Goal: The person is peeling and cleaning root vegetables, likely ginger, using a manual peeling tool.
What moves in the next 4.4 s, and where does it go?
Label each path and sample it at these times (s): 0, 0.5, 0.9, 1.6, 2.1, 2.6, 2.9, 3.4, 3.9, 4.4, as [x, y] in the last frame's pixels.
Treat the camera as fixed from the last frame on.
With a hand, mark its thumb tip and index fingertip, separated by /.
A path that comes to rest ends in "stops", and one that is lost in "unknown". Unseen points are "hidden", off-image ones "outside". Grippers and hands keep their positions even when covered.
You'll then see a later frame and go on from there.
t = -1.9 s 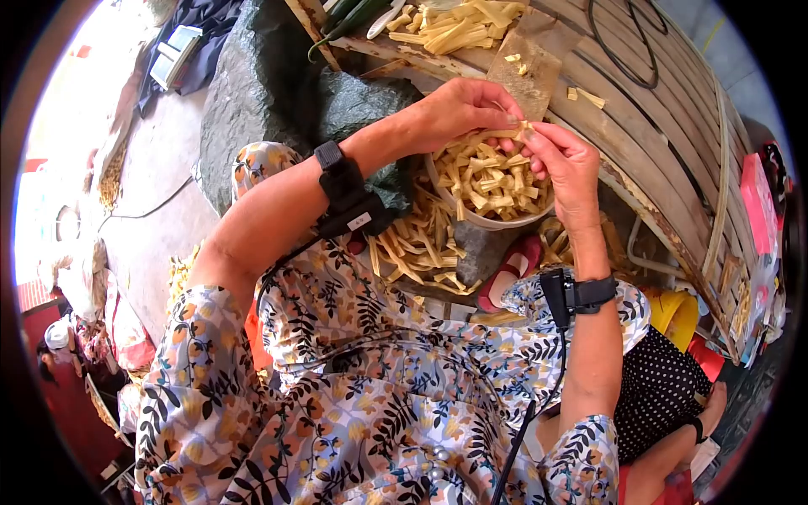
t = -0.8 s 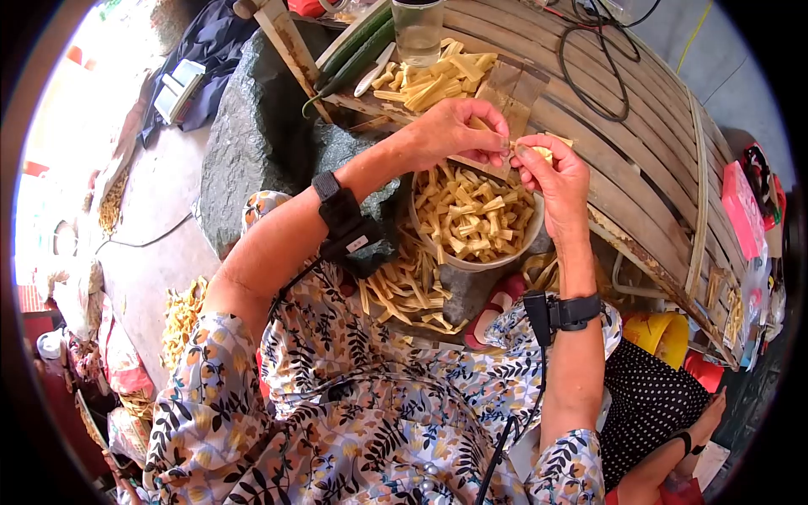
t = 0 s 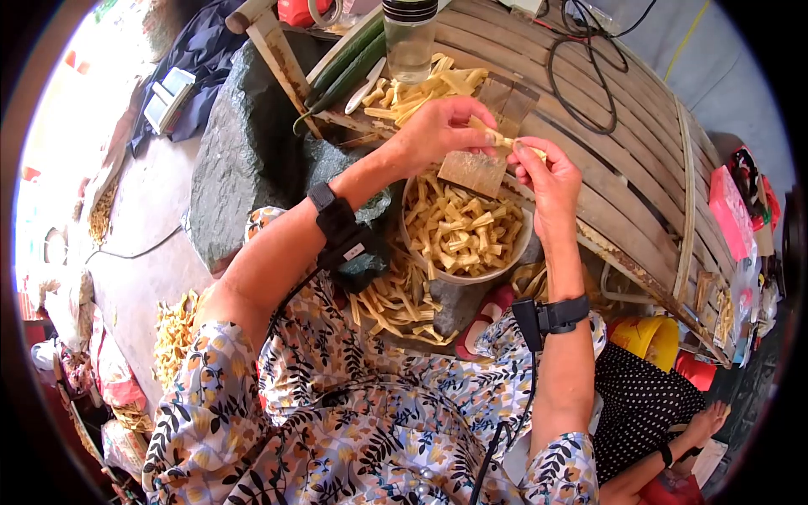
short knotted yellow strip: [508, 141] [506, 109] [507, 107] [505, 124] [503, 122] [503, 112] [523, 129] [503, 174] [478, 193] [476, 205]
left hand: [490, 136]/[494, 130] [492, 107]/[494, 97] [488, 106]/[491, 95] [498, 133]/[503, 121] [491, 124]/[492, 114] [490, 115]/[491, 103] [476, 111]/[478, 104] [440, 92]/[436, 80] [477, 194]/[480, 189] [476, 197]/[475, 196]
right hand: [523, 146]/[519, 140] [526, 119]/[522, 111] [524, 116]/[520, 107] [518, 126]/[514, 121] [517, 125]/[513, 122] [517, 117]/[513, 113] [529, 128]/[525, 128] [516, 180]/[499, 168] [479, 201]/[472, 204] [484, 207]/[477, 212]

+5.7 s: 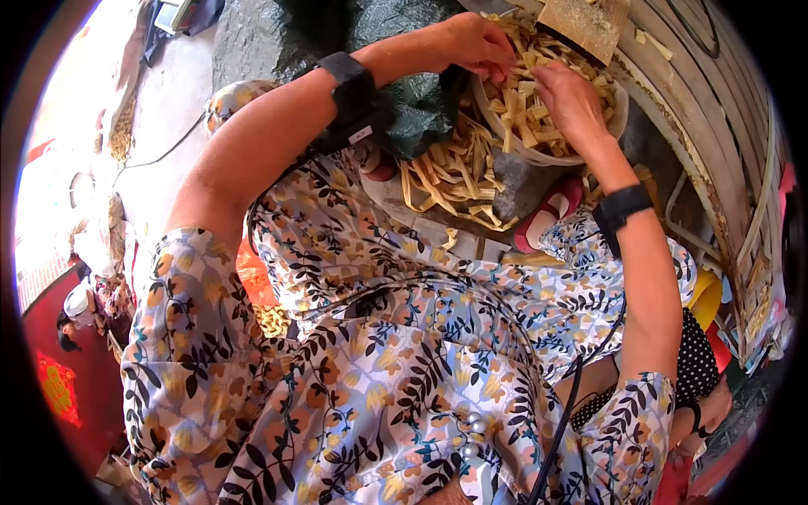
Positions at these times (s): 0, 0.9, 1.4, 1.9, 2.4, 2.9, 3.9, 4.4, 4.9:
long pale yellow strip: hidden hidden [434, 187] [526, 119] [565, 101] [567, 72] [593, 63] [595, 70] [583, 73]
left hand: [510, 60]/[512, 61] [520, 76]/[518, 85] [521, 87]/[519, 85] [559, 120]/[550, 130] [554, 110]/[550, 107] [563, 82]/[566, 76] [584, 61]/[578, 83] [593, 66]/[594, 81] [587, 54]/[580, 57]
right hand: [542, 87]/[538, 74] [495, 131]/[497, 126] [430, 208]/[432, 200] [559, 118]/[552, 98] [595, 121]/[591, 119] [586, 90]/[582, 84] [617, 96]/[589, 72] [591, 69]/[601, 44] [575, 62]/[569, 74]

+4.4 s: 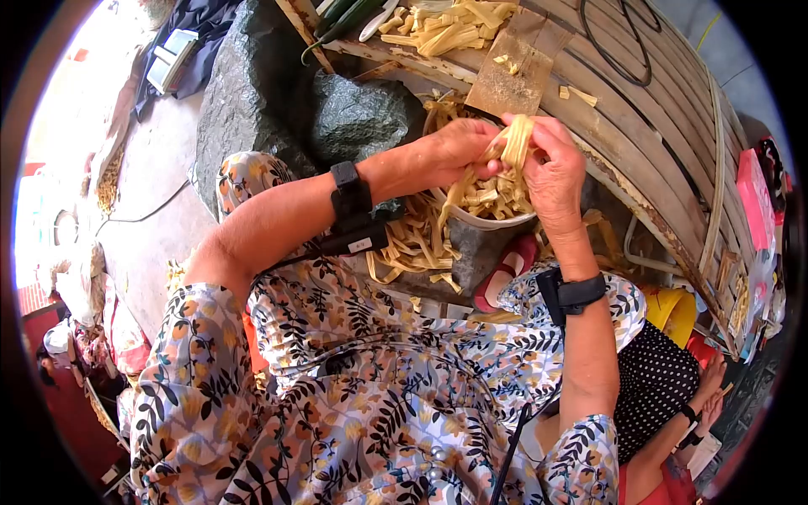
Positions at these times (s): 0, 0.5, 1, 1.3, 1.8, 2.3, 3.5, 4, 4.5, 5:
long pale yellow strip: [513, 141] [504, 146] [513, 135] [513, 142] [508, 129] [523, 38] [506, 121] [495, 172] [511, 151] [513, 148]
left hand: [512, 138]/[516, 150] [504, 130]/[500, 132] [509, 118]/[512, 139] [500, 139]/[502, 160] [495, 130]/[494, 147] [510, 31]/[502, 40] [491, 123]/[493, 130] [497, 148]/[485, 150] [517, 152]/[521, 173] [518, 137]/[507, 142]
right hand: [505, 143]/[514, 119] [497, 137]/[494, 147] [553, 128]/[549, 121] [539, 137]/[528, 132] [539, 128]/[526, 124] [575, 51]/[563, 51] [547, 141]/[544, 116] [490, 190]/[473, 197] [493, 160]/[499, 125] [503, 147]/[506, 147]

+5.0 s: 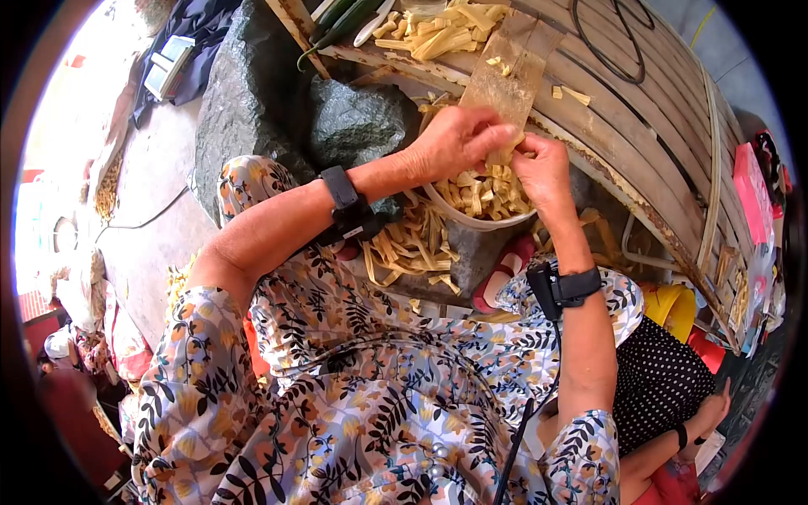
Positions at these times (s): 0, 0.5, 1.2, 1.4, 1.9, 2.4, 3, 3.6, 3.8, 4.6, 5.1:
long pale yellow strip: [506, 146] [527, 136] [513, 143] [513, 141] [504, 134] [499, 37] [479, 54] [501, 168] [499, 154] [515, 141] [510, 146]
left hand: [510, 136]/[500, 141] [513, 137]/[513, 158] [492, 146]/[487, 166] [496, 143]/[489, 164] [486, 133]/[482, 154] [476, 35]/[475, 45] [464, 57]/[468, 64] [476, 145]/[490, 139] [492, 136]/[494, 145] [510, 123]/[511, 143] [510, 145]/[518, 164]
right hand: [497, 147]/[499, 146] [570, 128]/[563, 125] [546, 127]/[532, 132] [563, 126]/[546, 129] [535, 133]/[531, 127] [558, 55]/[553, 56] [538, 93]/[538, 90] [517, 181]/[511, 186] [523, 189]/[494, 183] [500, 185]/[480, 156] [497, 149]/[503, 115]

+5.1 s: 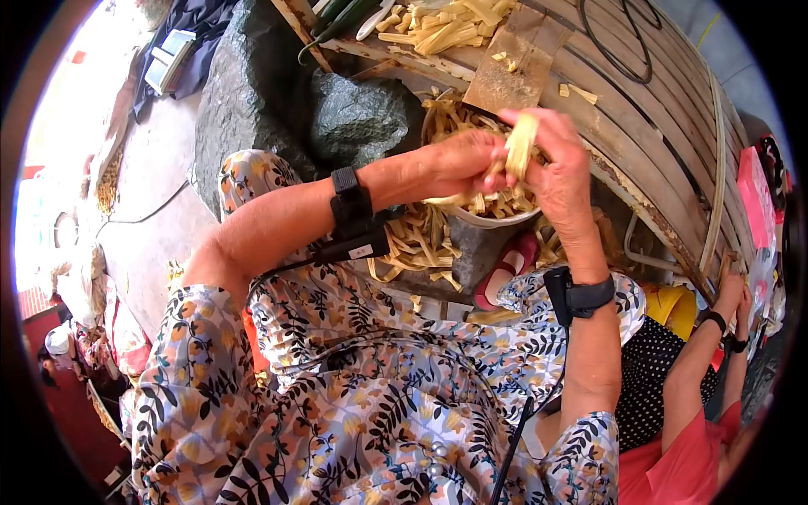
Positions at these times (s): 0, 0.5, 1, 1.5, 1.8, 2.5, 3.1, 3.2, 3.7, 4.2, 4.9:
long pale yellow strip: [518, 145] [511, 134] [525, 130] [513, 133] [518, 60] [492, 34] [513, 127] [518, 129] [527, 148] [558, 137] [533, 128]
left hand: [517, 144]/[524, 164] [519, 144]/[503, 135] [507, 132]/[510, 151] [499, 127]/[496, 148] [497, 59]/[493, 69] [495, 38]/[489, 47] [506, 137]/[508, 126] [504, 136]/[508, 129] [503, 144]/[509, 134] [525, 123]/[530, 132] [517, 123]/[524, 132]
right hand: [504, 148]/[511, 114] [510, 148]/[508, 143] [563, 124]/[552, 118] [537, 130]/[530, 127] [571, 69]/[558, 69] [563, 63]/[558, 70] [532, 132]/[528, 126] [539, 134]/[535, 126] [555, 136]/[553, 140] [552, 166]/[521, 146] [528, 129]/[537, 108]

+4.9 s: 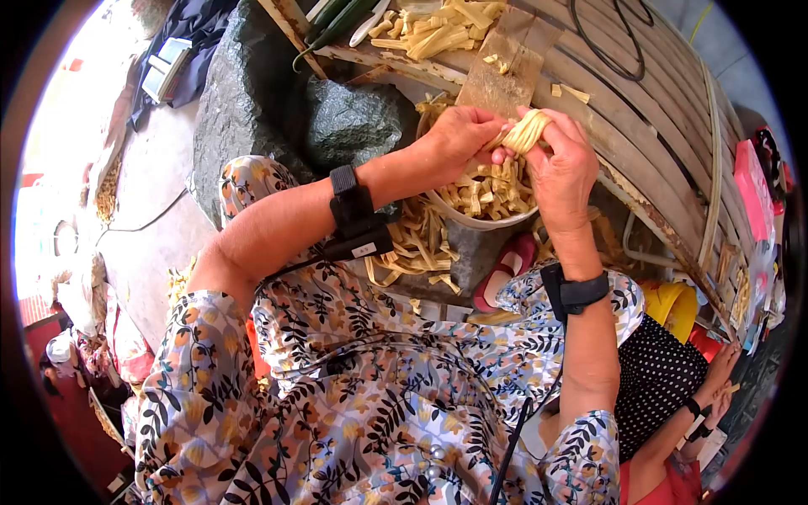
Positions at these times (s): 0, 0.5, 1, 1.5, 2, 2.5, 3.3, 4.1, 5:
long pale yellow strip: [525, 131] [511, 137] [537, 128] [531, 120] [529, 128] [525, 130] [522, 41] [489, 29] [524, 120]
left hand: [510, 126]/[517, 135] [516, 134]/[504, 125] [519, 128]/[522, 143] [523, 131]/[523, 142] [524, 141]/[531, 154] [508, 136]/[511, 151] [503, 35]/[496, 41] [486, 32]/[483, 40] [505, 138]/[513, 129]
right hand: [520, 132]/[528, 111] [505, 141]/[504, 133] [579, 112]/[569, 104] [542, 117]/[531, 116] [548, 110]/[534, 114] [522, 129]/[520, 124] [559, 46]/[558, 47] [561, 63]/[553, 67] [527, 124]/[526, 131]

